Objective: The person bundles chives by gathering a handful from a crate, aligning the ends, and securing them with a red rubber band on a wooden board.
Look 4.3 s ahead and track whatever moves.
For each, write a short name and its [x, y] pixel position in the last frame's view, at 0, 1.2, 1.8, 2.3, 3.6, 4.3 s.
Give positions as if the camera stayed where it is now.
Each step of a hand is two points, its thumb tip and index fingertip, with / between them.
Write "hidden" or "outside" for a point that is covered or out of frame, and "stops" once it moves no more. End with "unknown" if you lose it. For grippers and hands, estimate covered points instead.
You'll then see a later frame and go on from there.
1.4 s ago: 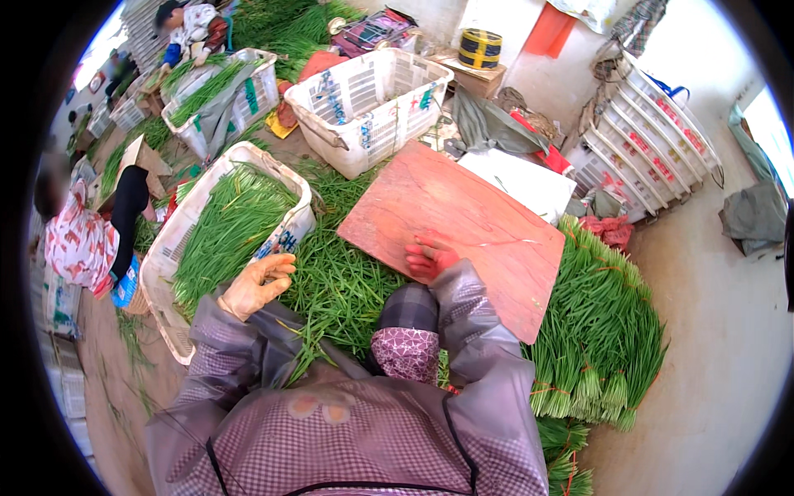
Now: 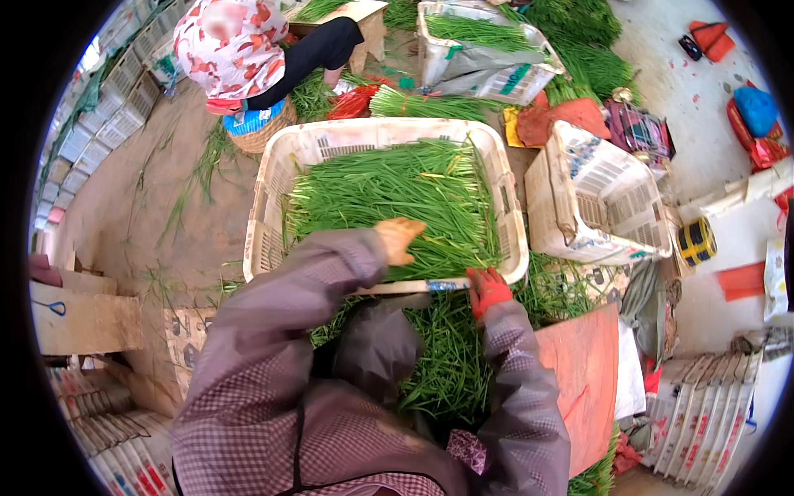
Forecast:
bunch of green chives: hidden [441, 223] [442, 218] [437, 226] [456, 322] [523, 371]
left hand: [409, 261]/[419, 226] [420, 245]/[430, 221] [418, 244]/[422, 216] [402, 262]/[405, 214] [427, 326]/[460, 369] [466, 453]/[509, 402]
right hand: [475, 292]/[473, 270] [503, 244]/[503, 237] [437, 209]/[478, 200] [430, 231]/[453, 195] [459, 380]/[470, 347] [533, 449]/[542, 386]

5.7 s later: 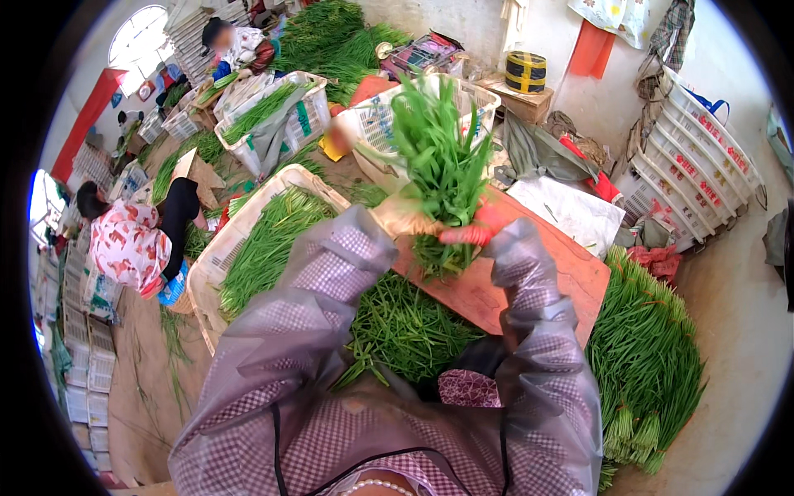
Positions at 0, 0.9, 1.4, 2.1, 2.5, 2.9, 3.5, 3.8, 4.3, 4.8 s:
bunch of green chives: [444, 192] [373, 213] [257, 291] [256, 307] [254, 311] [250, 318] [232, 326] [230, 326] [229, 331] [220, 340]
left hand: [439, 193]/[465, 168] [386, 219]/[410, 175] [216, 259]/[226, 265] [207, 296]/[212, 302] [206, 306]/[210, 310] [201, 309]/[208, 309] [190, 316]/[193, 319] [193, 310]/[189, 304] [186, 319]/[182, 311] [182, 328]/[178, 319]
right hand: [443, 243]/[437, 179] [374, 248]/[356, 191] [350, 342]/[350, 310] [333, 327]/[357, 292] [374, 309]/[378, 306] [379, 305]/[373, 305] [381, 305]/[381, 311] [321, 318]/[310, 292] [376, 361]/[379, 353] [339, 331]/[349, 328]

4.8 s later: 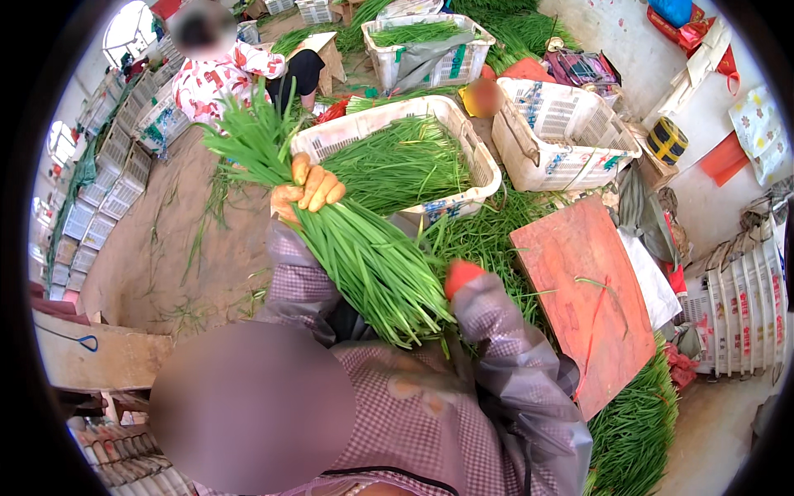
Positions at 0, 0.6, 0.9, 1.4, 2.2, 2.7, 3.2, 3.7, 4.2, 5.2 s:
bunch of green chives: [337, 233] [353, 231] [363, 230] [354, 223] [350, 221] [352, 218] [358, 218] [359, 219] [358, 223] [358, 229]
left hand: [292, 197]/[293, 184] [303, 174]/[304, 164] [312, 182]/[312, 184] [297, 184]/[295, 193] [294, 185]/[293, 194] [297, 187]/[297, 196] [303, 184]/[302, 193] [302, 187]/[301, 196] [300, 189]/[299, 197] [307, 187]/[306, 191]
right hand: [447, 281]/[452, 283] [453, 237]/[423, 234] [462, 270]/[453, 262] [454, 284]/[460, 260] [470, 289]/[459, 293] [460, 296]/[453, 295] [453, 263]/[443, 257] [450, 247]/[450, 239] [428, 244]/[431, 230] [474, 259]/[467, 251]

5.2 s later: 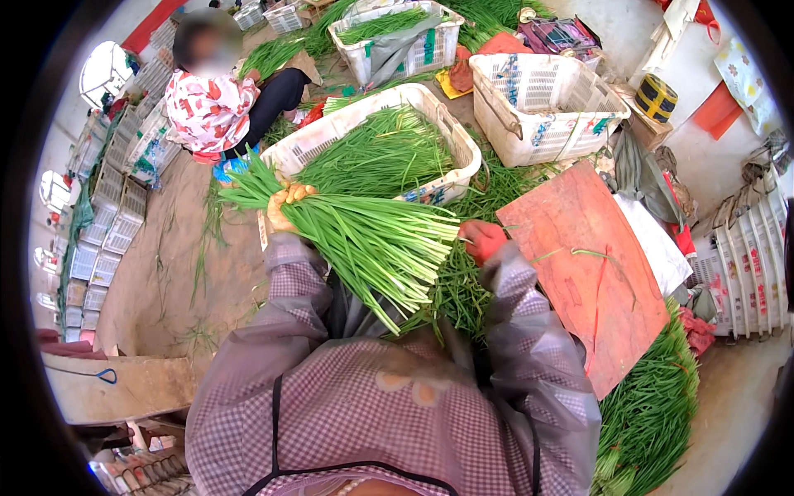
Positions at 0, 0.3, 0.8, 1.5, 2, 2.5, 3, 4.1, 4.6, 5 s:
bunch of green chives: [340, 227] [340, 224] [338, 226] [345, 226] [349, 212] [340, 209] [344, 211] [352, 213] [348, 218] [330, 219]
left hand: [284, 194]/[283, 197] [283, 191]/[283, 189] [282, 194]/[282, 185] [283, 190]/[283, 197] [293, 179]/[294, 188] [287, 188]/[291, 192] [291, 195]/[296, 197] [299, 200]/[303, 202] [283, 193]/[285, 200] [264, 192]/[264, 186]
right hand: [460, 242]/[452, 235] [455, 247]/[449, 248] [475, 261]/[471, 239] [453, 250]/[448, 246] [487, 253]/[480, 247] [461, 260]/[456, 244] [484, 264]/[480, 251] [429, 268]/[423, 264] [460, 263]/[459, 252] [424, 273]/[423, 258]

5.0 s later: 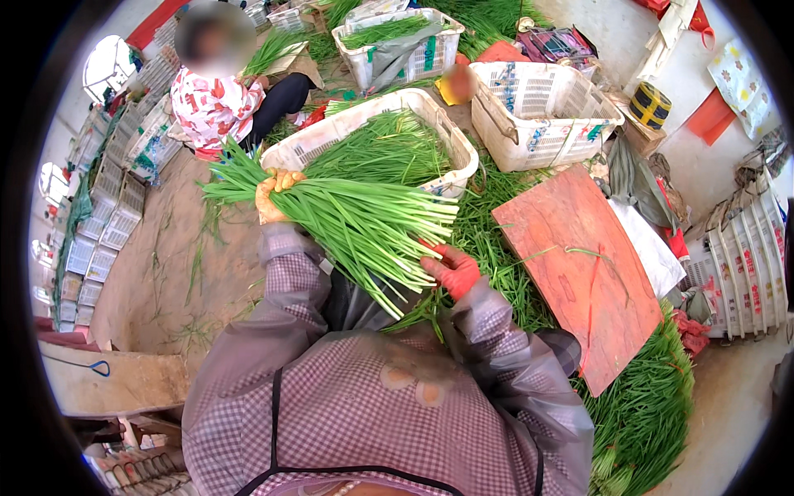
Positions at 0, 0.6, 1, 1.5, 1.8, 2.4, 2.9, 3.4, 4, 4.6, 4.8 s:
bunch of green chives: [333, 213] [336, 179] [505, 135] [521, 264] [524, 276] [563, 254] [553, 229] [576, 240] stops
left hand: [270, 185]/[270, 178] [312, 137]/[319, 143] [539, 119]/[540, 92] [455, 198]/[474, 196] [450, 246]/[461, 241] [442, 237]/[449, 236] [478, 275]/[478, 253] [411, 300]/[411, 298] [487, 254]/[489, 246] [482, 257]/[498, 248] [484, 260]/[492, 252]
right hand: [423, 266]/[422, 252] [413, 263]/[458, 176] [488, 137]/[481, 109] [552, 243]/[538, 205] [560, 256]/[543, 225] [598, 231]/[587, 203] [584, 209]/[561, 191] [617, 221]/[606, 199] [623, 229]/[609, 197] stops

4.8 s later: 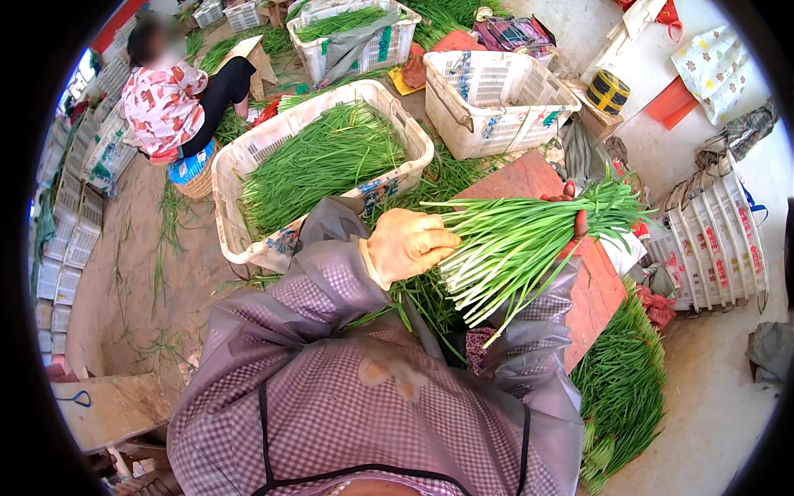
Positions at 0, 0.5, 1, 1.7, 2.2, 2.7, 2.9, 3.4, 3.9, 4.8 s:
bunch of green chives: [540, 231] [549, 238] [540, 236] [532, 223] [561, 228] [540, 219] [540, 215] [518, 203] [490, 190] [425, 180]
left hand: [447, 251]/[455, 243] [421, 252]/[435, 244] [440, 234]/[447, 240] [422, 205]/[455, 214] [401, 254]/[407, 257] [448, 204]/[493, 205] [461, 266]/[499, 241] [484, 305]/[492, 258] [448, 281]/[467, 262] [427, 243]/[434, 246]
right hand: [585, 217]/[571, 188] [604, 231]/[593, 198] [597, 226]/[588, 186] [595, 207]/[570, 157] [619, 218]/[602, 175] [594, 200]/[563, 145] [567, 194]/[539, 151] [528, 181]/[508, 150] [495, 161]/[484, 143] [446, 231]/[445, 234]

